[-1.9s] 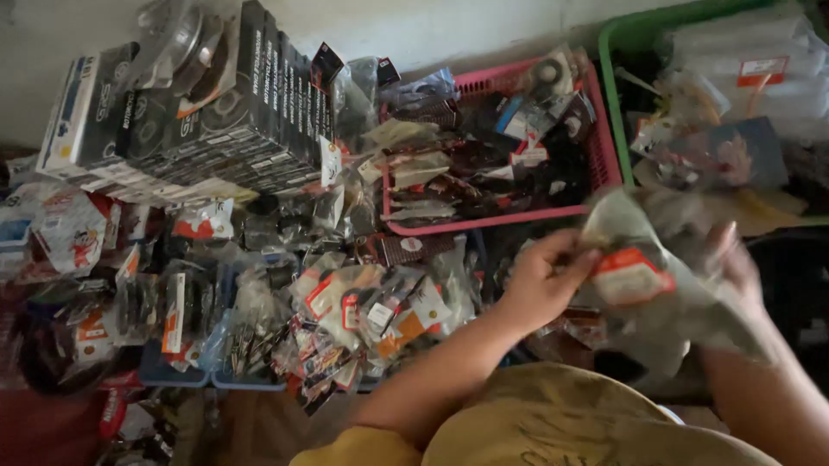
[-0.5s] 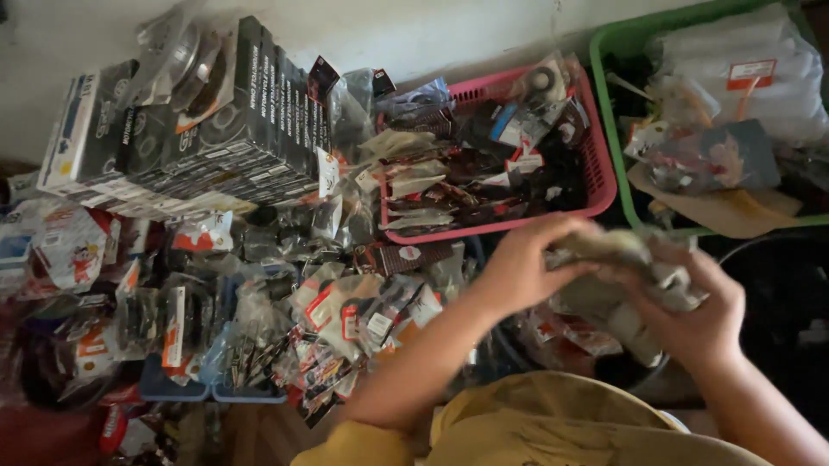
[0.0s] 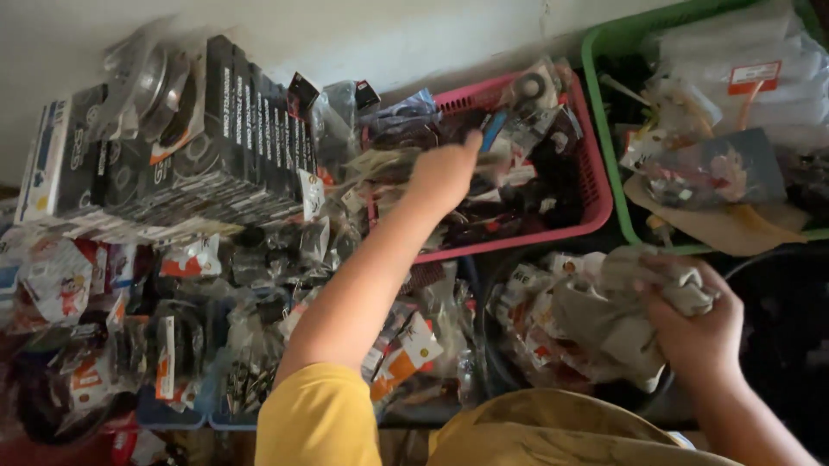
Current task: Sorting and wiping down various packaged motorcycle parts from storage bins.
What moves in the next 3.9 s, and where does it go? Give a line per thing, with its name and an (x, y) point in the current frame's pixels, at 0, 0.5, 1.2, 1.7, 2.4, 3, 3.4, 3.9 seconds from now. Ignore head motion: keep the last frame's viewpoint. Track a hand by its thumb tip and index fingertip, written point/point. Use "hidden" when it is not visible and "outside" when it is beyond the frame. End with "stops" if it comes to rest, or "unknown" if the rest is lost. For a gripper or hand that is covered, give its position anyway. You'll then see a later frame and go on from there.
grey wiping rag: (624, 311) (626, 304) (625, 294) (725, 225) (663, 279) (646, 307) (725, 278) (640, 283)
black part in blue-labelled bag: (499, 129) (499, 129) (501, 130) (583, 190) (583, 268) (576, 267) (570, 249) (579, 273)
left hand: (467, 161)/(468, 142) (467, 207)/(469, 209) (529, 154)/(500, 118) (584, 236)/(589, 209) (533, 267)/(569, 265) (568, 304)/(557, 247) (526, 261)/(546, 264) (592, 284)/(611, 271)
right hand: (645, 292)/(650, 267) (633, 283)/(639, 258) (635, 285)/(642, 249) (751, 237)/(765, 194) (670, 243)/(664, 214) (625, 324)/(638, 275) (711, 263)/(755, 242) (605, 317)/(610, 287)

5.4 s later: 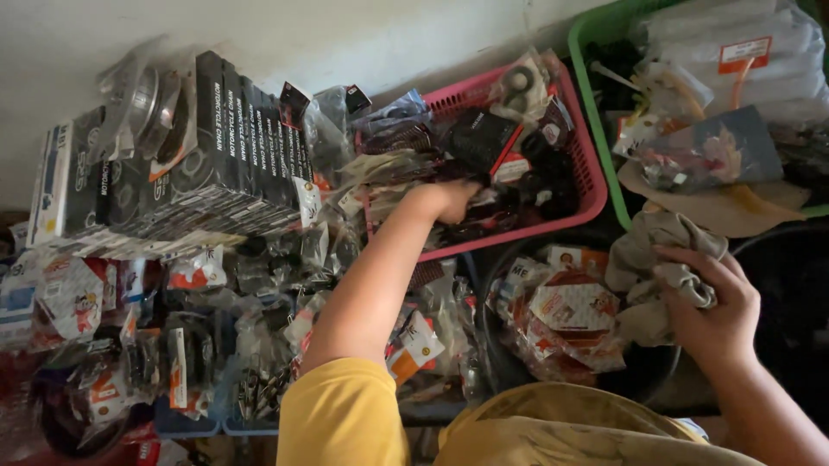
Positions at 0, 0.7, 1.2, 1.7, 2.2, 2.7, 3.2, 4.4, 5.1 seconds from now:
black packet with red edge: (484, 140) (484, 140) (484, 140) (484, 140) (490, 135) (496, 122) (555, 85) (540, 73) (540, 73)
red-labelled bag of small round parts: hidden hidden hidden hidden hidden hidden (521, 112) (502, 120) (494, 117)
left hand: (457, 211)/(476, 196) (470, 187)/(474, 179) (474, 178)/(472, 182) (458, 221)/(462, 214) (479, 143)/(480, 151) (484, 114)/(473, 115) (535, 136)/(550, 112) (480, 164)/(487, 155) (565, 193)/(559, 176)

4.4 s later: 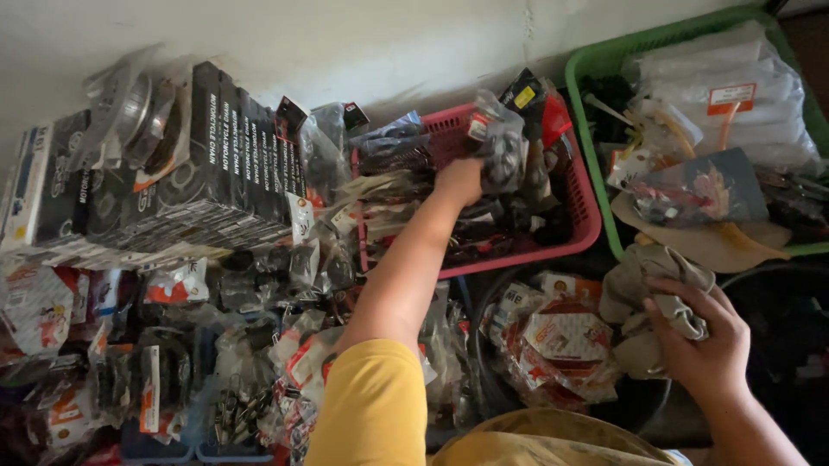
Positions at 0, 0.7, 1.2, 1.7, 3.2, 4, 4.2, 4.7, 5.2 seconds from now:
grey wiping rag: (652, 303) (654, 305) (675, 295) (633, 325) (618, 352) (618, 350) (620, 350) stops
shiny black and red printed packet: hidden hidden (521, 229) (586, 380) (469, 169) hidden hidden hidden hidden
red-labelled bag of small round parts: (496, 142) (489, 140) (489, 140) (489, 140) (489, 140) (489, 140) (489, 140) (485, 134) (483, 131)
left hand: (475, 184)/(481, 176) (558, 216)/(552, 199) (512, 240)/(485, 204) (546, 379)/(554, 342) (478, 174)/(478, 158) (471, 207)/(466, 209) (491, 189)/(486, 195) (479, 166)/(477, 145) (487, 174)/(472, 151)
right hand: (651, 312)/(656, 282) (652, 314)/(656, 286) (698, 293)/(701, 268) (653, 300)/(645, 285) (665, 318)/(653, 294) (652, 314)/(641, 298) (664, 313)/(659, 287) (674, 307)/(658, 291) (675, 301)/(658, 288)

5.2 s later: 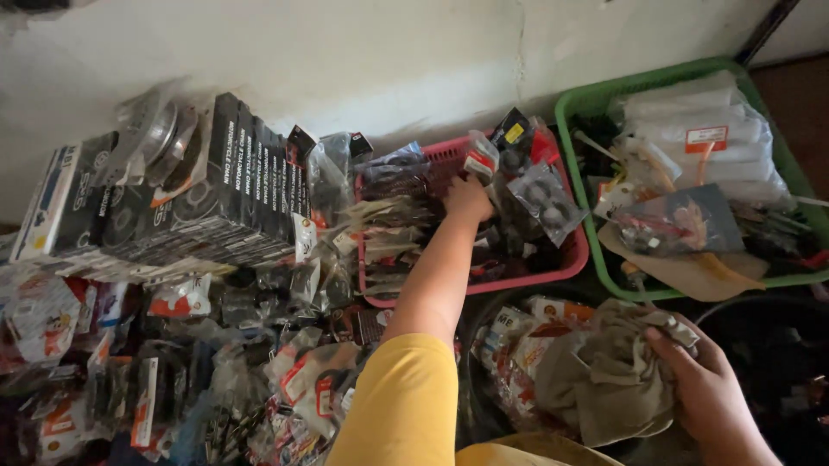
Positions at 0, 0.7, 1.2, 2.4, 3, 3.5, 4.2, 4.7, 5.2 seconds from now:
grey wiping rag: (611, 373) (627, 363) (575, 338) (624, 371) (605, 368) (602, 362) (592, 355) (658, 319) (652, 332)
red-labelled bag of small round parts: (479, 164) (488, 139) hidden (582, 329) (543, 365) (472, 172) hidden hidden hidden
larger clear bag with red label: hidden hidden (481, 189) (481, 189) (481, 189) (481, 189) (471, 172) (491, 169) (578, 329)
left hand: (483, 204)/(469, 182) (458, 117)/(464, 114) (523, 289)/(545, 335) (518, 345)/(496, 311) (523, 345)/(556, 350) (462, 176)/(464, 180) (481, 184)/(460, 171) (454, 165)/(478, 148) (509, 340)/(556, 307)
right hand: (659, 330)/(643, 318) (690, 321)/(672, 312) (525, 361)/(522, 303) (621, 350)/(646, 330) (609, 368)/(603, 307) (614, 371)/(606, 323) (598, 359)/(591, 322) (678, 317)/(682, 275) (678, 264)/(669, 254)

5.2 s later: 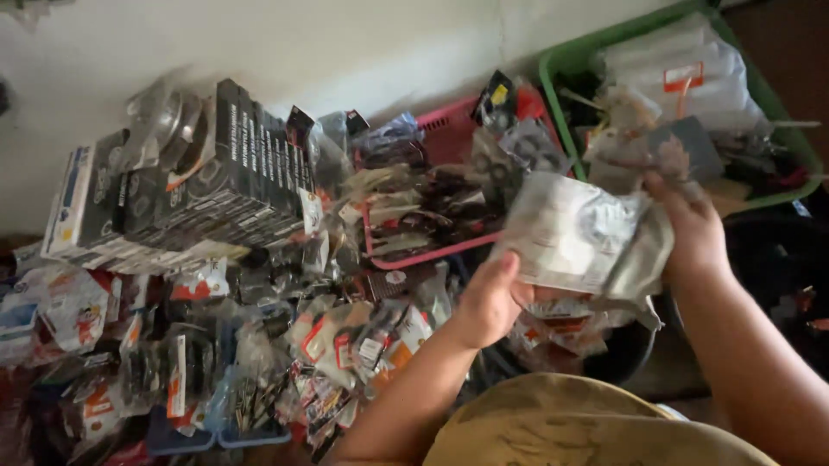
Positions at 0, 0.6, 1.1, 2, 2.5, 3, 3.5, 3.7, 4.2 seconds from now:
grey wiping rag: (645, 252) (608, 264) (587, 262) (611, 270) (623, 271) (617, 269) (619, 274) (632, 268) (577, 216)
larger clear bag with red label: (570, 233) (534, 207) (551, 231) (558, 246) hidden hidden hidden hidden hidden
red-labelled packet of rings: (494, 162) (494, 162) (494, 162) (494, 162) (494, 162) (487, 165) (484, 150) (458, 117) hidden
left hand: (511, 257)/(552, 228) (500, 232)/(555, 217) (550, 261)/(579, 239) (539, 235)/(557, 240) (469, 122)/(464, 121) (477, 184)/(468, 171) (482, 153)/(477, 151) (446, 114)/(456, 113) (547, 289)/(545, 264)
right hand: (661, 185)/(654, 180) (586, 306)/(583, 260) (566, 316)/(549, 252) (590, 276)/(596, 245) (604, 270)/(606, 243) (600, 266)/(601, 247) (609, 265)/(608, 246) (632, 258)/(633, 238) (556, 283)/(543, 236)

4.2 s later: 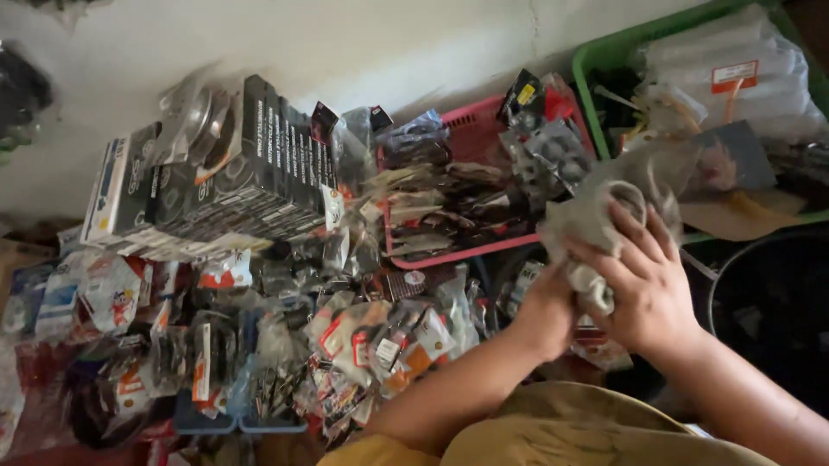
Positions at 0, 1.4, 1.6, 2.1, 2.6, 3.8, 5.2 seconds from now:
grey wiping rag: (609, 220) (646, 290) (623, 314) (631, 305) (630, 294) (641, 275) (620, 241)
red-labelled packet of rings: hidden (568, 272) (586, 253) (526, 133) (489, 162) hidden hidden
left hand: (573, 294)/(572, 268) (542, 272)/(563, 217) (581, 266)/(598, 242) (499, 125)/(509, 135) (470, 163)/(467, 163) (492, 73)/(478, 82) (525, 269)/(537, 242)
right hand: (583, 288)/(571, 240) (665, 241)/(654, 219) (604, 292)/(605, 268) (630, 283)/(639, 248) (635, 273)/(640, 243) (646, 265)/(649, 242) (608, 239)/(603, 210)

